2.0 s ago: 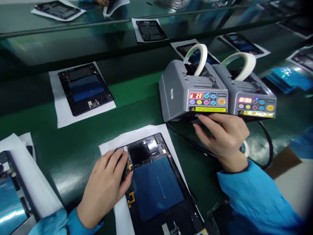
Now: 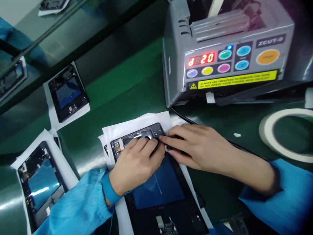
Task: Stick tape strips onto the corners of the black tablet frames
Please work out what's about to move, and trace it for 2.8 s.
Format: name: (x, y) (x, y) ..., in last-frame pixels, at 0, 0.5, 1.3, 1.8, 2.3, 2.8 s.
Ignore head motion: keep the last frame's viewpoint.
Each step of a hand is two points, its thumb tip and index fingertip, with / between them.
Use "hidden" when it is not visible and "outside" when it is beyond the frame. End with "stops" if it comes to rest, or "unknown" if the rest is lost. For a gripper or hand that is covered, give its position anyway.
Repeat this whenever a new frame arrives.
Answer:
small white tape strip: (166, 149) (163, 153) (162, 157) (159, 139) stops
left hand: (161, 155)/(162, 147) (155, 155)/(157, 148) stops
right hand: (170, 149)/(161, 139) (168, 153)/(159, 142) (166, 157)/(160, 142) (164, 140)/(160, 135) (165, 142)/(162, 138) (165, 143)/(161, 139)

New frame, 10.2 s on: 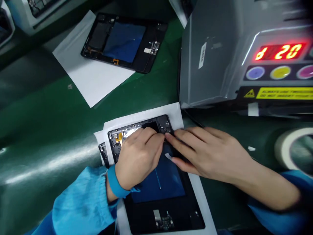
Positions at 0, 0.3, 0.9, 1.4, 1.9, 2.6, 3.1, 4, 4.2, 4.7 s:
black tablet frame on white paper: (156, 175) (156, 175) (156, 175) (156, 175) (156, 175) (156, 175) (149, 179) (149, 168) (149, 168) (154, 180)
small white tape strip: (168, 156) (174, 137) (171, 139) (173, 138) (158, 125) (41, 149) stops
small white tape strip: hidden hidden hidden hidden hidden outside (156, 194) (146, 130) (141, 129) (12, 163)
left hand: (163, 141)/(164, 139) (162, 140)/(162, 140) (161, 140)/(164, 141) (161, 141)/(161, 146) (159, 140)/(160, 142) (164, 132)/(165, 132) (114, 182)/(113, 160) (128, 160)/(126, 137) (116, 144)/(114, 128) (100, 134)/(103, 137)
right hand: (172, 155)/(167, 135) (174, 138)/(171, 128) (173, 134)/(169, 127) (170, 137)/(166, 135) (175, 157)/(166, 142) outside outside/(138, 216) (128, 131)/(126, 129) (128, 133)/(126, 130) (167, 170)/(161, 154)

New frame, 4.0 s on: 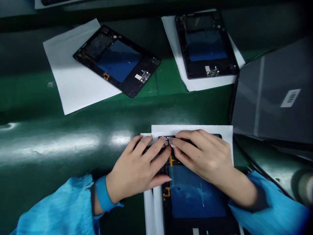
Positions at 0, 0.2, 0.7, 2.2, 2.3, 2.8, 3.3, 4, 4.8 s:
black tablet frame on white paper: (196, 193) (196, 193) (204, 210) (26, 200) stops
black tablet frame on white paper: (117, 61) (117, 61) (117, 61) (29, 83) (22, 84) (171, 202) (206, 213) (205, 208) (205, 208)
small white tape strip: (171, 143) (165, 141) outside stops
small white tape strip: hidden hidden hidden hidden hidden hidden hidden (299, 215) (179, 149)
left hand: (171, 180)/(169, 150) (162, 158)/(159, 137) (161, 144)/(159, 148) unknown
right hand: (176, 144)/(173, 142) (176, 147)/(171, 142) (231, 203)/(224, 182) (54, 107)/(59, 93) (54, 112)/(54, 93) unknown

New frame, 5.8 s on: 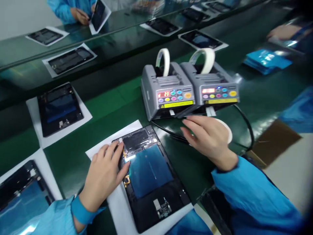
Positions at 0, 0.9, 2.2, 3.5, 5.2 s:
black tablet frame on white paper: (60, 108) (60, 108) (60, 108) (60, 108) outside
small white tape strip: (172, 112) (158, 143) (158, 151) (154, 136) hidden
left hand: (128, 161)/(125, 143) (153, 140)/(152, 143) (153, 140)/(153, 142) (153, 139)/(153, 142) outside
right hand: (187, 130)/(184, 126) (161, 143)/(156, 137) (160, 150)/(156, 138) (157, 136)/(156, 137) (157, 157)/(145, 147)

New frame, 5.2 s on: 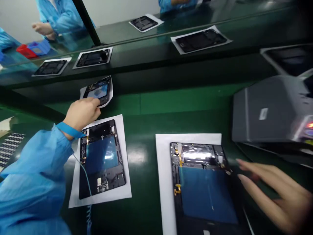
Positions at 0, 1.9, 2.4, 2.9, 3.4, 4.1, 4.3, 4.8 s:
black tablet frame on white paper: (98, 91) (217, 189) stops
small white tape strip: hidden (310, 144) outside (227, 160) (227, 162) (227, 161) (226, 161) (225, 164)
right hand: (240, 180)/(235, 162) (300, 159)/(310, 154) outside (234, 160)/(227, 152) (234, 161)/(226, 153) (236, 161)/(226, 151) (235, 161)/(226, 152) (232, 163)/(224, 151)

